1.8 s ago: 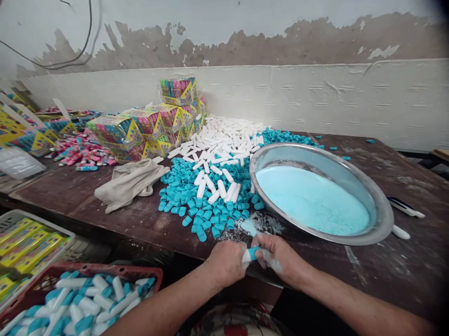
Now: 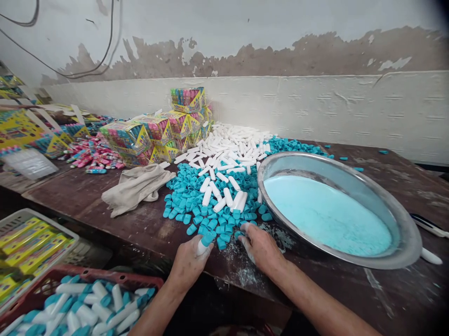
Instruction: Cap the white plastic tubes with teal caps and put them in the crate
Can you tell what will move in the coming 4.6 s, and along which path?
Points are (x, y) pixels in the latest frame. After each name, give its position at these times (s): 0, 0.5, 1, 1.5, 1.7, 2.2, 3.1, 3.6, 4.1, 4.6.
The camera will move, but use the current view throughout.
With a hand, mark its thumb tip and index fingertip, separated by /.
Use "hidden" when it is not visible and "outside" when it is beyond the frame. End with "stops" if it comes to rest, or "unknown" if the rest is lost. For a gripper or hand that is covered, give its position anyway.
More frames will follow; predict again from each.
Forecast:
white plastic tube: (201, 248) (201, 244) (210, 252) (214, 251) (211, 247) (208, 249) (253, 280) (183, 292) hidden hidden
teal cap piece: (208, 238) (209, 235) (218, 243) (222, 243) (218, 239) (214, 240) (263, 279) (193, 284) hidden hidden
teal cap: hidden hidden hidden hidden hidden hidden (277, 278) (200, 279) hidden hidden
left hand: (211, 243)/(209, 251) (206, 241)/(206, 246) (227, 249)/(226, 253) (224, 246)/(224, 248) (222, 242)/(222, 244) (219, 243)/(217, 248) (248, 278)/(252, 279) (196, 291)/(193, 295) (155, 267)/(154, 256) (230, 208)/(228, 205)
right hand: (243, 237)/(240, 230) (233, 240)/(229, 240) (240, 245)/(234, 241) (239, 229)/(243, 211) (242, 255)/(229, 240) (257, 223)/(247, 221) (276, 277)/(278, 281) (287, 276)/(282, 259) unknown

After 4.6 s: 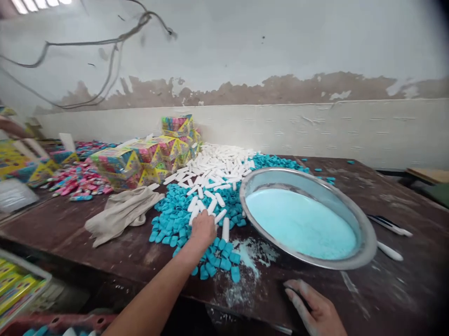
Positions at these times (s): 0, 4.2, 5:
left hand: (214, 224)/(212, 222) (230, 251)/(234, 238) (298, 216)/(292, 221)
right hand: (286, 290)/(282, 286) (291, 229)/(285, 227) (308, 244)/(294, 233)

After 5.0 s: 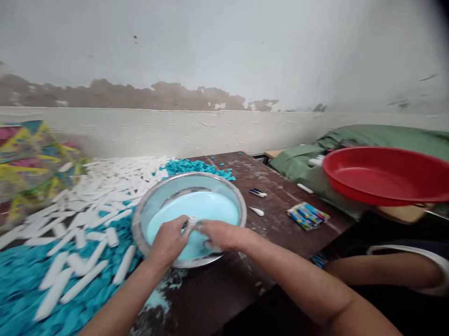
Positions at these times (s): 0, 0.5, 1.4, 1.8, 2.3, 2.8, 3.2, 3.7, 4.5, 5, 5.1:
white plastic tube: (189, 226) (99, 332) outside outside outside outside outside outside outside outside outside
teal cap piece: hidden hidden hidden hidden (120, 298) (127, 302) (133, 305) outside outside outside outside
teal cap: hidden hidden hidden hidden outside outside outside hidden hidden (143, 334) (142, 335)
left hand: (194, 220)/(194, 226) (102, 325)/(105, 329) outside outside outside outside outside outside outside outside outside
right hand: (208, 242)/(198, 237) (212, 255)/(203, 249) (142, 303)/(137, 314) (127, 291)/(123, 287) (124, 292)/(116, 298) unknown

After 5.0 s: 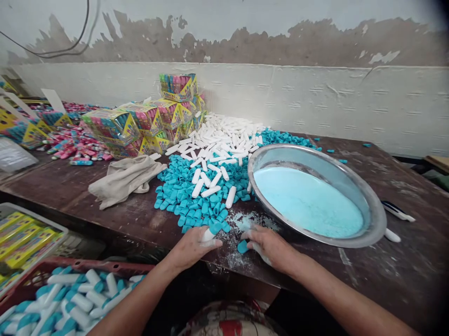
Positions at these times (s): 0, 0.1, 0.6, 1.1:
white plastic tube: (208, 236) (208, 239) (224, 255) (233, 261)
teal cap piece: (215, 228) (215, 229) (235, 248) (241, 256)
teal cap: (243, 246) (240, 247) (253, 244) (249, 252)
left hand: (223, 240)/(209, 245) (221, 243)/(207, 247) (239, 267)/(223, 267) (249, 282)/(230, 275)
right hand: (249, 240)/(242, 240) (249, 248)/(241, 246) (251, 243)/(252, 244) (248, 251)/(253, 258)

